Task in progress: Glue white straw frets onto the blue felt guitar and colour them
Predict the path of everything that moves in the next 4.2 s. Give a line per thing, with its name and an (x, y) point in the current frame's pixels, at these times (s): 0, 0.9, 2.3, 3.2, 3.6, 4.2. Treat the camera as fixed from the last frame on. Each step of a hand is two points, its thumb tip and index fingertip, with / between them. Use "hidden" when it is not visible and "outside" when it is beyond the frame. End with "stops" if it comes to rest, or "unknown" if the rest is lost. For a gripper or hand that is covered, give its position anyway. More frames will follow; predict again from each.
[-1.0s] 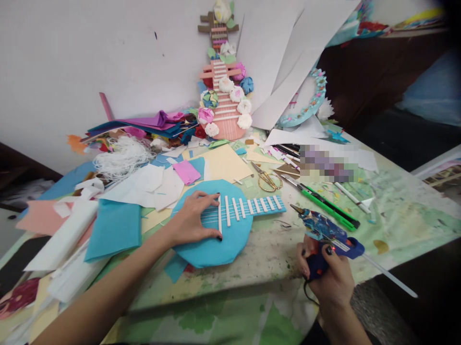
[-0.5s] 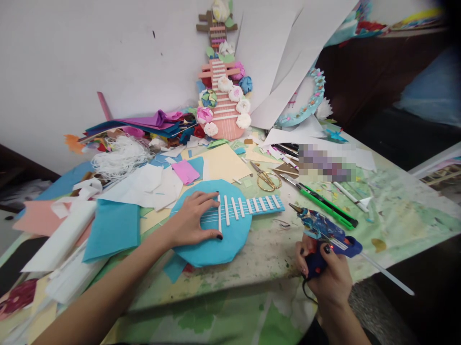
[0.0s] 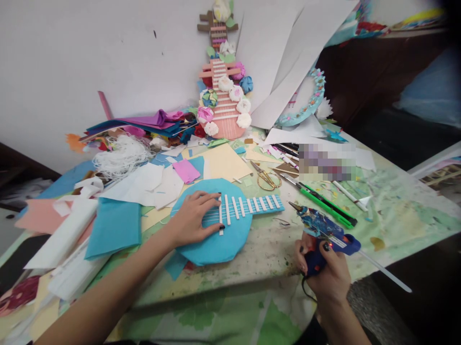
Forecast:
blue hot glue gun: (322, 232) (325, 233) (324, 234) (439, 189) (400, 188) (408, 196)
left hand: (222, 225)/(222, 208) (222, 237)/(225, 226) (249, 232)/(249, 241) (299, 331)/(286, 332) (196, 199)/(197, 205) (178, 187)/(181, 194)
right hand: (321, 242)/(309, 249) (323, 244)/(312, 249) (324, 245)/(313, 253) (425, 200)/(444, 199) (404, 186)/(409, 185) (247, 223)/(248, 204)

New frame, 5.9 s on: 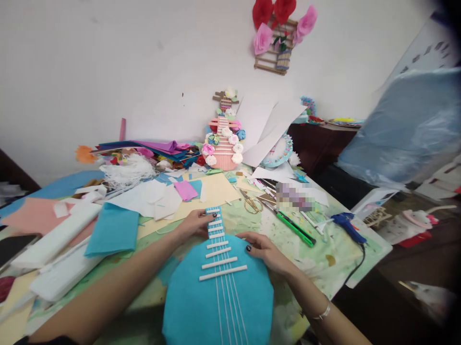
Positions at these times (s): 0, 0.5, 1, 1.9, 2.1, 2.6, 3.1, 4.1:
blue felt guitar with white frets: (223, 272) (224, 268) (226, 268) (227, 267) (226, 266) (227, 267) (226, 260) (225, 262)
white marker with peach tip: hidden hidden hidden hidden hidden (255, 173) (227, 205) (226, 214)
white marker with purple band: hidden hidden hidden hidden hidden (256, 175) (242, 203) (231, 221)
left hand: (220, 217)/(218, 219) (216, 215)/(214, 214) (216, 220)/(213, 216) (217, 219)/(216, 220) (216, 217)/(215, 217) (205, 205)/(208, 215) (208, 208)/(209, 213) (209, 206)/(210, 212)
right hand: (244, 248)/(235, 239) (273, 194)/(275, 192) (270, 187)/(273, 185) (269, 193)/(271, 188) (264, 192)/(267, 187) (248, 179)/(248, 179) (241, 187)/(236, 191) (227, 208)/(225, 211)

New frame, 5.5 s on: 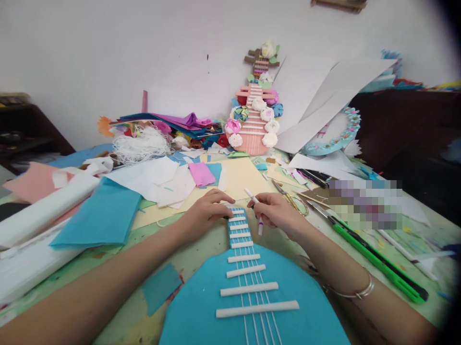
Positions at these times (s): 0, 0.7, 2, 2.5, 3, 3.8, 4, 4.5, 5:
white marker with peach tip: (254, 199) (262, 219) (254, 216) (255, 213) (260, 206) (263, 205) (273, 199) (273, 198) (271, 202)
small white marker cap: (247, 192) (245, 202) (241, 202) (242, 201) (252, 198) (228, 213) (216, 208) (215, 214) (224, 224)
left hand: (225, 210)/(233, 220) (222, 202)/(223, 208) (225, 209)/(231, 214) (173, 168)/(181, 168) (147, 162)/(159, 165) (232, 217)/(220, 231) (227, 211)/(206, 233) (234, 220)/(223, 232) (243, 263)/(223, 241)
right hand: (255, 210)/(251, 212) (246, 222)/(257, 231) (244, 220)/(249, 227) (246, 220)/(252, 226) (249, 213)/(255, 220) (250, 207)/(243, 208) (260, 201)/(253, 203) (262, 203)/(257, 200) (262, 202)/(267, 206)

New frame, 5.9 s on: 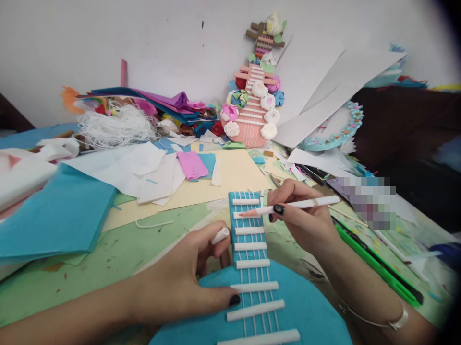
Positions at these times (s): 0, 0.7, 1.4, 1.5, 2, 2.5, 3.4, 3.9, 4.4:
white marker with peach tip: (290, 206) (299, 202) (295, 209) (304, 205) (301, 206) (288, 213) (290, 212) (294, 212) (309, 207)
right hand: (275, 205)/(279, 209) (282, 202)/(288, 206) (278, 208)/(285, 211) (286, 204)/(294, 209) (284, 206)/(290, 208) (269, 214)/(273, 212) (271, 210)/(280, 212) (273, 209)/(283, 212) (284, 206)/(295, 210)

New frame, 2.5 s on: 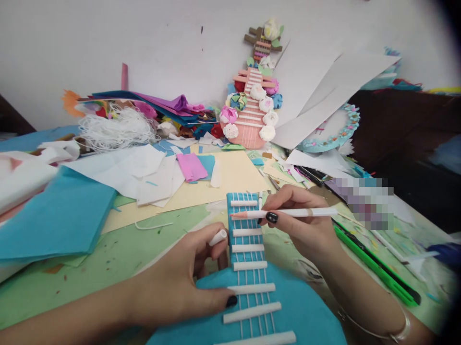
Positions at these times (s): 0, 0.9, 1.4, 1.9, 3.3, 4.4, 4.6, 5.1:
white marker with peach tip: (285, 214) (287, 213) (291, 213) (305, 208) (308, 207) (297, 212) (309, 210) (294, 216)
right hand: (266, 215)/(271, 213) (268, 211)/(277, 213) (270, 210)/(280, 213) (281, 207)/(292, 211) (285, 206)/(295, 211) (279, 210)/(287, 214) (284, 208)/(295, 211) (271, 214)/(282, 218)

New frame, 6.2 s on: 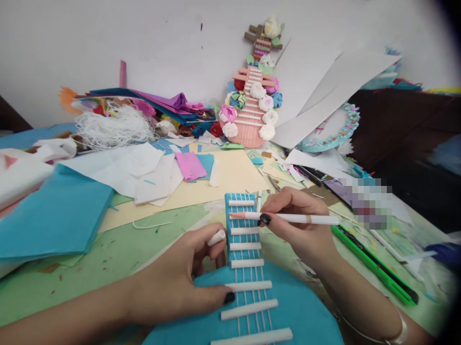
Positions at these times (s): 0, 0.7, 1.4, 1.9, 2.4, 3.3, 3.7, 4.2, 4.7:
white marker with peach tip: (285, 218) (289, 217) (286, 215) (288, 216) (294, 216) (313, 209) (294, 212) (293, 212) (299, 208)
right hand: (263, 214)/(272, 220) (266, 212)/(275, 218) (265, 212)/(274, 217) (267, 213)/(278, 218) (268, 212)/(280, 217) (290, 207)/(300, 213) (274, 210)/(283, 214) (273, 212)/(283, 216) (280, 207)/(288, 211)

